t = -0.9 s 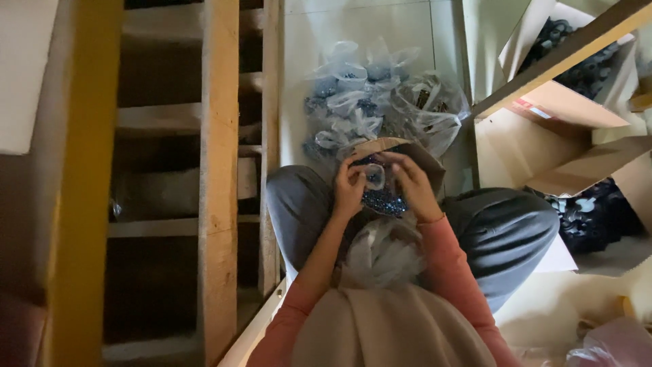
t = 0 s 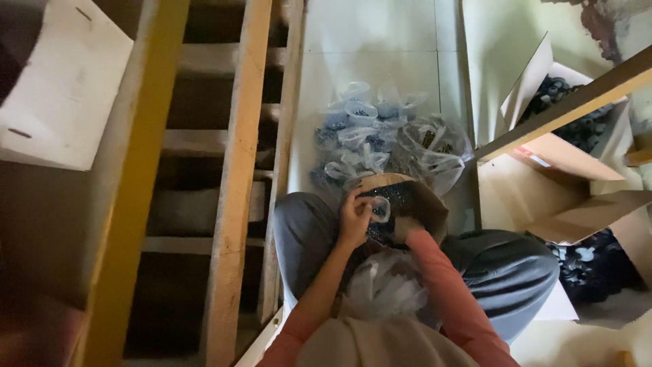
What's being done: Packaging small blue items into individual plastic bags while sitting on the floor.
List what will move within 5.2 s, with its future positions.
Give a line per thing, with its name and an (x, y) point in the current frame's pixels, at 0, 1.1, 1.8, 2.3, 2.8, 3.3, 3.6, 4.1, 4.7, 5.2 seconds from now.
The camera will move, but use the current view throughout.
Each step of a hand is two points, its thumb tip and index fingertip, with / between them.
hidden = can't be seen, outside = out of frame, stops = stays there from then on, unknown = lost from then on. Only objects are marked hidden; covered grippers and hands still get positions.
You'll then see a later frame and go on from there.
left hand: (369, 204)/(366, 188) (369, 205)/(367, 189) (369, 205)/(367, 189) (369, 208)/(379, 203) (370, 205)/(379, 196) stops
right hand: (393, 219)/(394, 225) (419, 211)/(408, 207) (421, 212)/(410, 204) (412, 214)/(404, 217) (392, 209)/(389, 205) (412, 210)/(402, 205) (388, 211)/(387, 199) (392, 211)/(397, 195) (407, 218)/(402, 220) (385, 206)/(385, 220)

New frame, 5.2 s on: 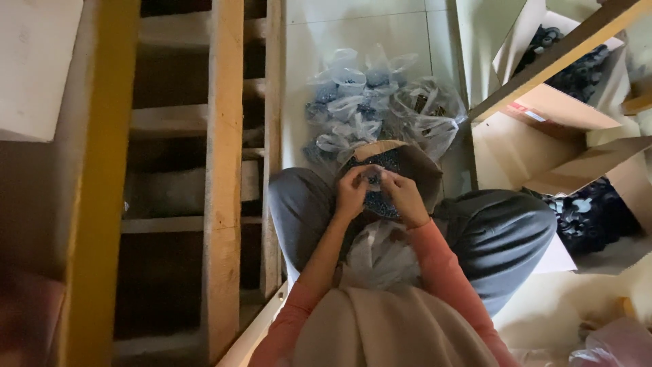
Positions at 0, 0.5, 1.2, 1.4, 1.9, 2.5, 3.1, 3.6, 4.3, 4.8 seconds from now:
right hand: (380, 174)/(381, 188) (410, 180)/(398, 184) (396, 174)/(388, 172) (397, 171)/(390, 166) (402, 189)/(394, 181) (390, 173)/(383, 167) (394, 177)/(391, 172) (403, 188)/(398, 178) (391, 178)/(388, 176) (398, 191)/(396, 176)

